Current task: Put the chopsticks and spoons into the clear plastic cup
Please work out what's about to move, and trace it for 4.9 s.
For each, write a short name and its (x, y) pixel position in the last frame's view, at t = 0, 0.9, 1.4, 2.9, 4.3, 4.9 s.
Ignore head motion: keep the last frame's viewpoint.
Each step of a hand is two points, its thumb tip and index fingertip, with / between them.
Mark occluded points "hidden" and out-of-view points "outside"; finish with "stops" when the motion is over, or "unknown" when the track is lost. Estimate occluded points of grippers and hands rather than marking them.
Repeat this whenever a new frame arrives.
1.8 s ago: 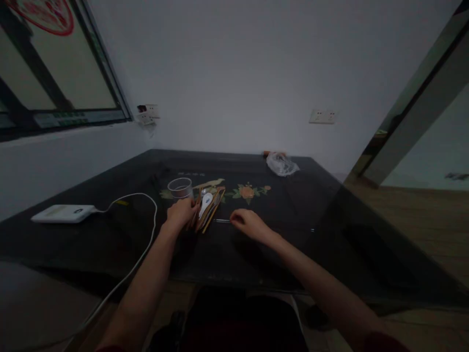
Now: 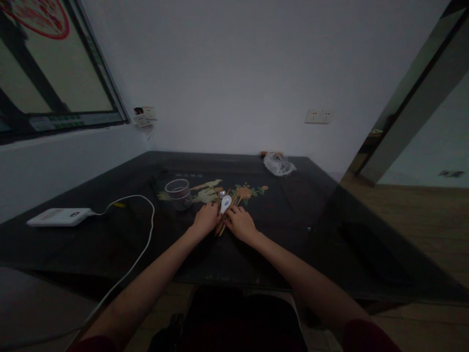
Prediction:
clear plastic cup: (178, 194) (178, 194) (178, 194) (178, 194) (179, 194) (200, 191)
pile of chopsticks and spoons: (224, 210) (267, 216) (270, 217) stops
left hand: (221, 214)/(218, 209) (267, 224)/(260, 217) (269, 225)/(263, 220) (265, 223)/(262, 214) (170, 191)/(173, 191) (192, 190)/(197, 190)
right hand: (225, 221)/(225, 215) (269, 226)/(267, 221) (274, 224)/(272, 222) (283, 217)/(280, 217) (188, 207)/(192, 192) (202, 207)/(202, 190)

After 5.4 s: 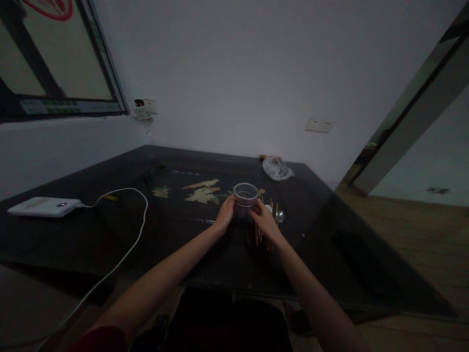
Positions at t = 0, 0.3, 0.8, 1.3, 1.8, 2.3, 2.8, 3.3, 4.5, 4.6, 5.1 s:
clear plastic cup: (245, 199) (242, 203) (240, 204) stops
left hand: (234, 198)/(241, 196) (230, 199)/(237, 198) (231, 200)/(234, 204) (230, 201)/(234, 205) (231, 200)/(233, 205) (231, 200)/(234, 204) (227, 196)/(234, 199) (220, 186)/(224, 187) (260, 242)/(252, 244) (259, 242)/(252, 243) (256, 243)/(248, 245)
right hand: (248, 212)/(247, 197) (246, 214)/(247, 200) (245, 217)/(245, 203) (245, 218)/(245, 204) (244, 221)/(247, 205) (244, 222)/(247, 204) (247, 222)/(247, 204) (261, 209)/(259, 203) (259, 221)/(264, 220) (259, 221)/(264, 220) (254, 216)/(259, 218)

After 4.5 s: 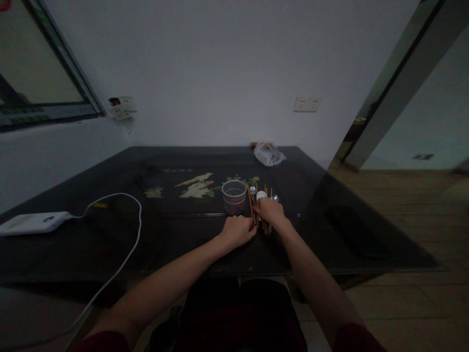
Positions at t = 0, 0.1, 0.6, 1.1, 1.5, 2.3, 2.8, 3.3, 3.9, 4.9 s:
pair of wooden chopsticks: (252, 208) (252, 208) (251, 209) (250, 209) (249, 210) (259, 185) (253, 183) (252, 190) (253, 193) (254, 194)
left hand: (257, 227)/(250, 230) (256, 227)/(249, 229) (253, 228)/(246, 232) (252, 234)/(247, 236) (252, 233)/(247, 235) (256, 214)/(257, 210) (255, 213)/(253, 214) (252, 216)/(250, 221) (252, 219)/(251, 223) (242, 209)/(227, 187)
right hand: (254, 207)/(259, 206) (255, 207)/(259, 206) (250, 203)/(254, 205) (250, 203)/(252, 203) (248, 202)/(251, 202) (255, 184)/(261, 192) (250, 192)/(255, 198) (250, 196)/(252, 198) (251, 190)/(252, 192) (252, 191)/(251, 190)

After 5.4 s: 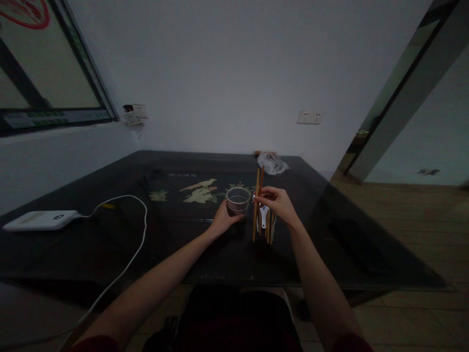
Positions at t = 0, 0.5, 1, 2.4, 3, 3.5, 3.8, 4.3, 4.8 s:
pair of wooden chopsticks: (257, 202) (272, 164) (240, 179) stops
right hand: (255, 199)/(257, 195) (268, 163)/(268, 160) (236, 180)/(240, 179) (236, 180)/(239, 181) (235, 180)/(238, 180) (236, 180)/(239, 181) (236, 179)/(238, 181) (249, 178)/(248, 179) (274, 197)/(272, 201)

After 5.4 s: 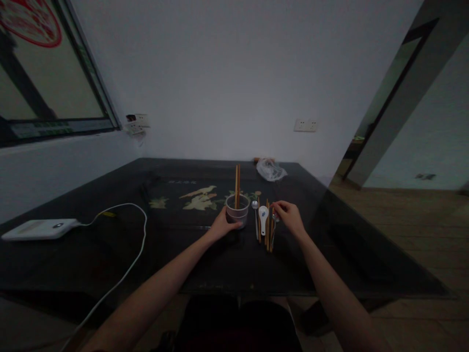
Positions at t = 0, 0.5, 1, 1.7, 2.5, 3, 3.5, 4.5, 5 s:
pair of wooden chopsticks: (269, 228) (269, 228) (269, 228) (273, 228) (272, 224) (271, 222) (273, 217) (253, 209) (253, 210)
left hand: (242, 224)/(236, 207) (234, 211)/(222, 193) (273, 243)/(279, 240) (274, 224)/(267, 219) unknown
right hand: (272, 204)/(271, 209) (276, 204)/(274, 208) (276, 216)/(276, 220) (273, 221)/(277, 222) (276, 221)/(280, 221) (277, 221)/(280, 220) (279, 205)/(276, 215) (248, 210)/(250, 212) (250, 211)/(248, 211)

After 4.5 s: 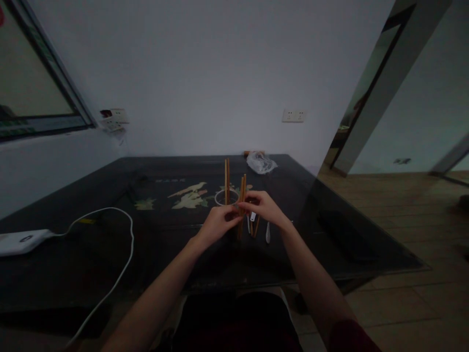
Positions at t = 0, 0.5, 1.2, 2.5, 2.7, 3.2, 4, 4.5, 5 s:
pair of wooden chopsticks: (242, 203) (242, 204) (198, 169) (229, 183) (229, 183) (228, 183) (223, 182) stops
left hand: (242, 217)/(243, 216) (243, 216)/(244, 214) (211, 180)/(209, 179) (227, 186)/(223, 184) (227, 181)/(226, 181) (228, 182)/(225, 185) stops
right hand: (238, 205)/(239, 207) (239, 206)/(237, 206) (244, 205)/(246, 201) (229, 221)/(231, 203) (228, 220)/(230, 202) (228, 220)/(231, 199) stops

